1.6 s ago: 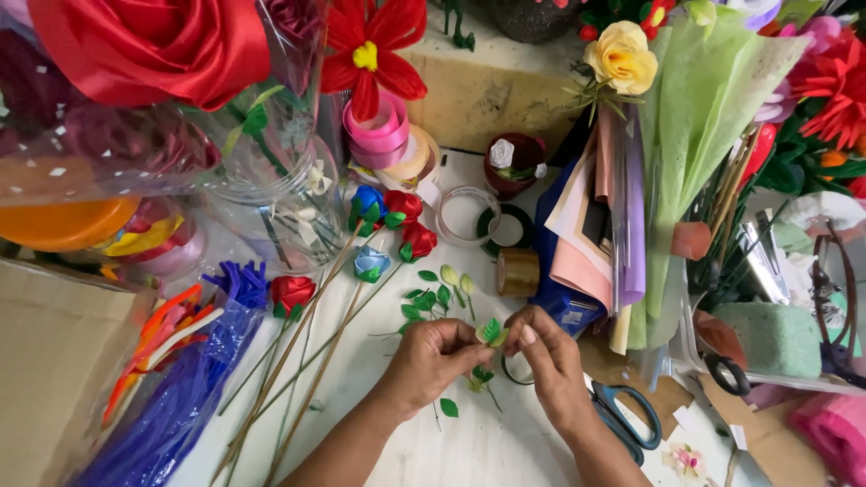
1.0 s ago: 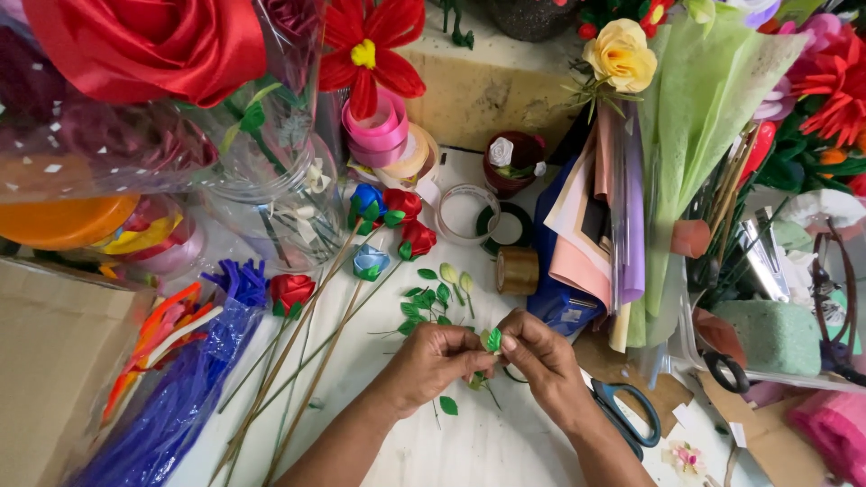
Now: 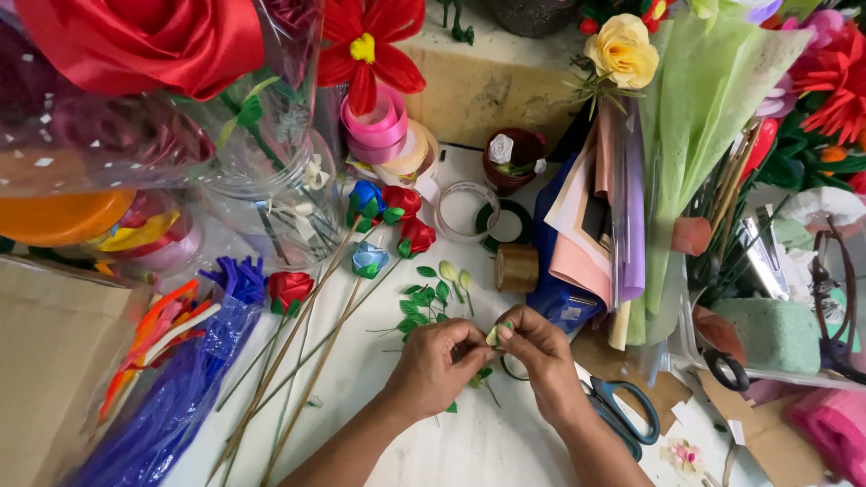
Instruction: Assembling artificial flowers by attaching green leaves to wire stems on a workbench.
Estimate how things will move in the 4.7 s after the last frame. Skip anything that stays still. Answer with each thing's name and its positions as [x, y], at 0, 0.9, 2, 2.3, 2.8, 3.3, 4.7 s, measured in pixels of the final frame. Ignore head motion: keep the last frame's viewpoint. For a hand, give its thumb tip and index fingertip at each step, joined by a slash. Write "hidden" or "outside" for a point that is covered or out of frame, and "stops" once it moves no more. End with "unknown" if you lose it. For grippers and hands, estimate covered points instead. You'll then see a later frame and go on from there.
small sprig of pale and dark green leaves: [497, 335] [496, 327] [490, 330] [490, 332] [478, 316] [480, 324] [485, 334]
left hand: [493, 351]/[482, 357] [482, 344]/[482, 342] [490, 345]/[487, 342] [491, 346]/[487, 345] [484, 333]/[485, 330] [487, 339]/[486, 349] [478, 350]/[475, 346]
right hand: [500, 330]/[501, 340] [502, 329]/[501, 333] [507, 330]/[511, 345] [506, 332]/[505, 343] [487, 342]/[477, 353] [481, 349]/[471, 355] [495, 335]/[486, 328]

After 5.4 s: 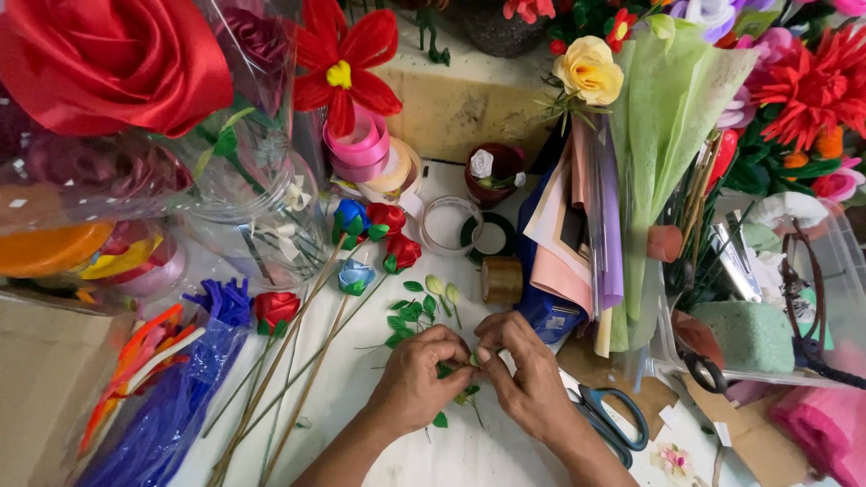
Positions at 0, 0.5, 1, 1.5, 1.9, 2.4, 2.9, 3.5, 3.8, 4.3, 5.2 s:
small sprig of pale and dark green leaves: [474, 358] [479, 348] [467, 337] [451, 321] [447, 332] [446, 336] [466, 345] [468, 337] [472, 332] [463, 329] [461, 326]
left hand: [474, 371]/[470, 370] [476, 362]/[471, 364] [470, 351]/[466, 353] [461, 339]/[456, 346] [458, 347]/[454, 362] [456, 348]/[457, 356] [474, 361]/[478, 364] [465, 349]/[454, 354] [460, 338]/[451, 344] [462, 341]/[455, 344] [469, 338]/[463, 347]
right hand: [483, 347]/[486, 356] [493, 336]/[493, 347] [494, 336]/[484, 344] [463, 361]/[457, 365] [457, 372]/[449, 377] [472, 364]/[457, 372] [478, 377]/[468, 381] [473, 358]/[478, 374] [473, 353]/[472, 358] [472, 353]/[467, 369] [478, 347]/[479, 363]

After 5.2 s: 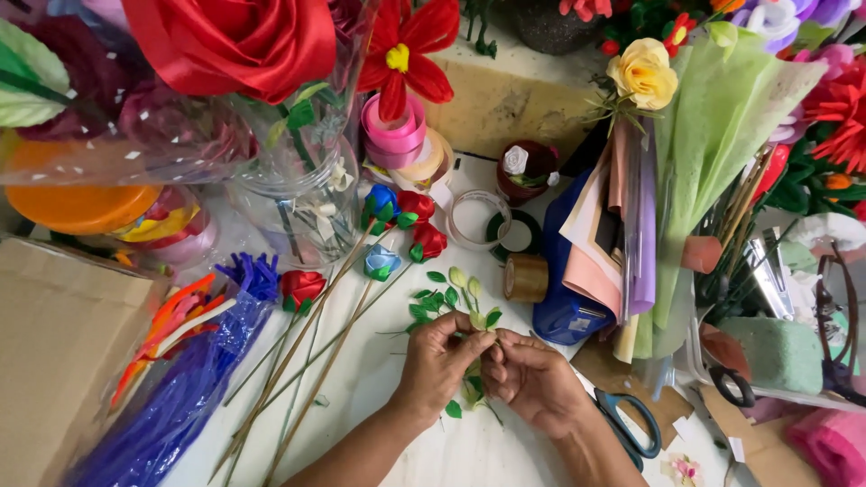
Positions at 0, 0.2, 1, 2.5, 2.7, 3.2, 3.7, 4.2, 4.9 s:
small sprig of pale and dark green leaves: [484, 321] [480, 314] [509, 334] [509, 352] [508, 347] [504, 340] [512, 351] stops
left hand: [492, 333]/[486, 341] [490, 331]/[481, 343] [495, 343]/[489, 346] [509, 372]/[505, 377] [508, 367]/[506, 372] [502, 353]/[500, 358] [508, 367]/[508, 371] [509, 363]/[508, 361] [510, 362]/[512, 361]
right hand: [499, 344]/[500, 359] [497, 344]/[495, 361] [509, 340]/[502, 344] [527, 339]/[514, 336] [517, 351]/[513, 347] [521, 351]/[521, 353] [525, 346]/[506, 337] [526, 342]/[521, 349] [518, 348]/[514, 351]

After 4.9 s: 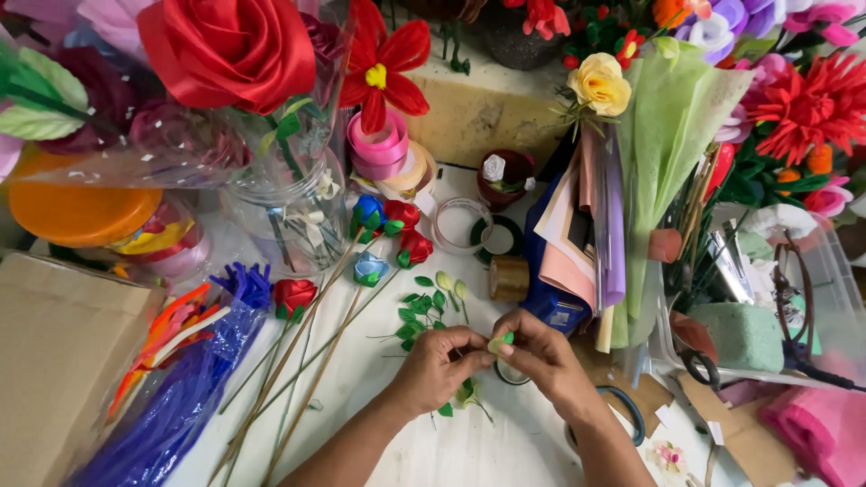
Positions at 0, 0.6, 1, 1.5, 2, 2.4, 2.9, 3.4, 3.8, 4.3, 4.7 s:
small sprig of pale and dark green leaves: [501, 345] [495, 367] [492, 345] [501, 359] [499, 350] [498, 343] [497, 338] [484, 328] [480, 324] [472, 315] [480, 319]
left hand: [495, 357]/[497, 356] [495, 382]/[493, 377] [494, 362]/[491, 358] [498, 371]/[491, 371] [491, 352]/[490, 351] [493, 354]/[491, 350] [494, 353]/[490, 351] [488, 343]/[490, 344] [485, 340]/[487, 344] [478, 332]/[479, 334] [484, 333]/[481, 348]
right hand: [502, 342]/[498, 345] [498, 355]/[491, 362] [507, 348]/[512, 358] [501, 344]/[496, 352] [507, 339]/[509, 346] [514, 334]/[512, 345] [519, 326]/[505, 335] [487, 349]/[474, 353] [481, 350]/[473, 358] [485, 340]/[472, 354] [478, 346]/[483, 364]

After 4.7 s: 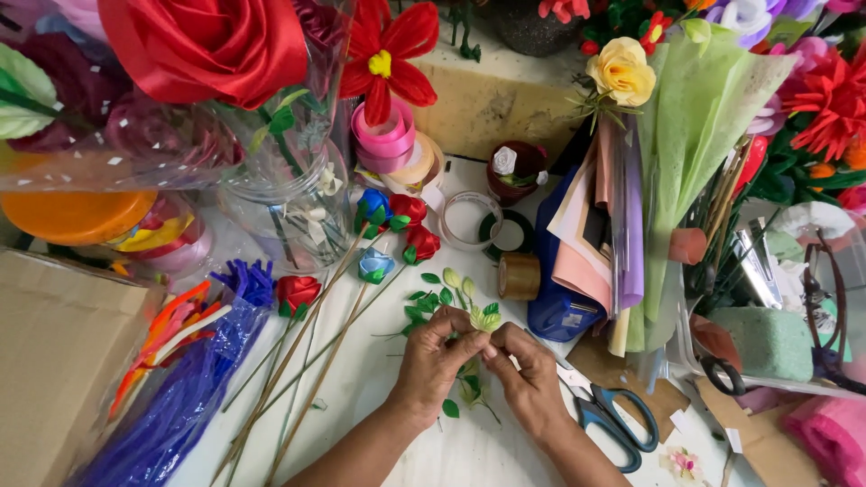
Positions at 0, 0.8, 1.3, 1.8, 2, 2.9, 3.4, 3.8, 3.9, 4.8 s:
small sprig of pale and dark green leaves: [486, 318] [485, 317] [505, 333] [502, 332] [505, 336] [504, 334] [502, 331] [504, 335] [515, 333] [495, 388]
left hand: [489, 333]/[485, 348] [487, 335]/[481, 337] [498, 347]/[493, 350] [496, 345]/[494, 348] [498, 349]/[496, 352] [496, 346]/[495, 347] [494, 345]/[494, 346] [503, 356]/[501, 347] [504, 359]/[505, 343] [452, 383]/[452, 364]
right hand: [483, 346]/[488, 364] [492, 341]/[489, 349] [511, 338]/[512, 346] [512, 337]/[507, 341] [510, 339]/[511, 349] [516, 336]/[518, 345] [516, 338]/[513, 338] [515, 339]/[513, 344] [527, 337]/[523, 344] [505, 402]/[521, 411]

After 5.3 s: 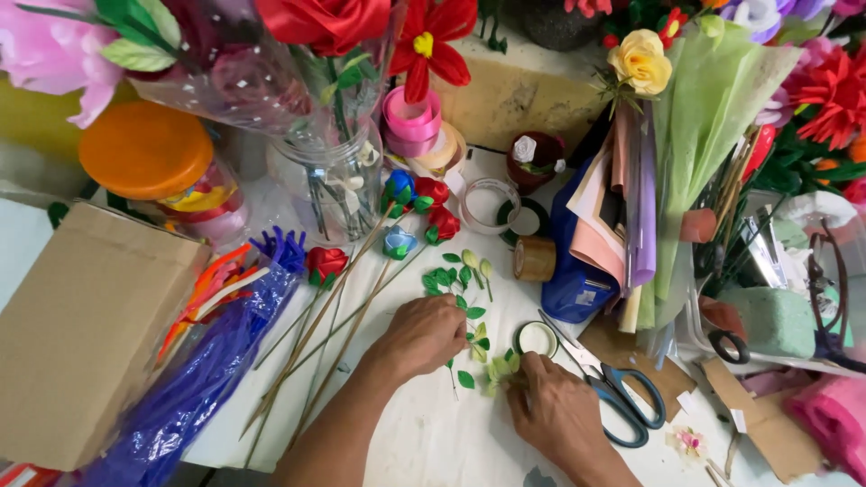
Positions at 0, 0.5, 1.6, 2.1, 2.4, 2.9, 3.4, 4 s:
red satin rosebud on a long stem: [430, 193] [430, 193] [430, 193] [471, 168] [490, 164] [530, 197] [480, 184] [463, 184]
left hand: [464, 342]/[454, 346] [475, 308]/[472, 309] [374, 251]/[378, 243] [404, 241]/[408, 232] [459, 293]/[461, 277] [487, 289]/[500, 269] [458, 278]/[470, 255] [443, 273]/[456, 246]
right hand: [514, 385]/[527, 376] [516, 375]/[529, 370] [536, 345]/[532, 332] [538, 343]/[531, 334] [538, 346]/[530, 340] stops

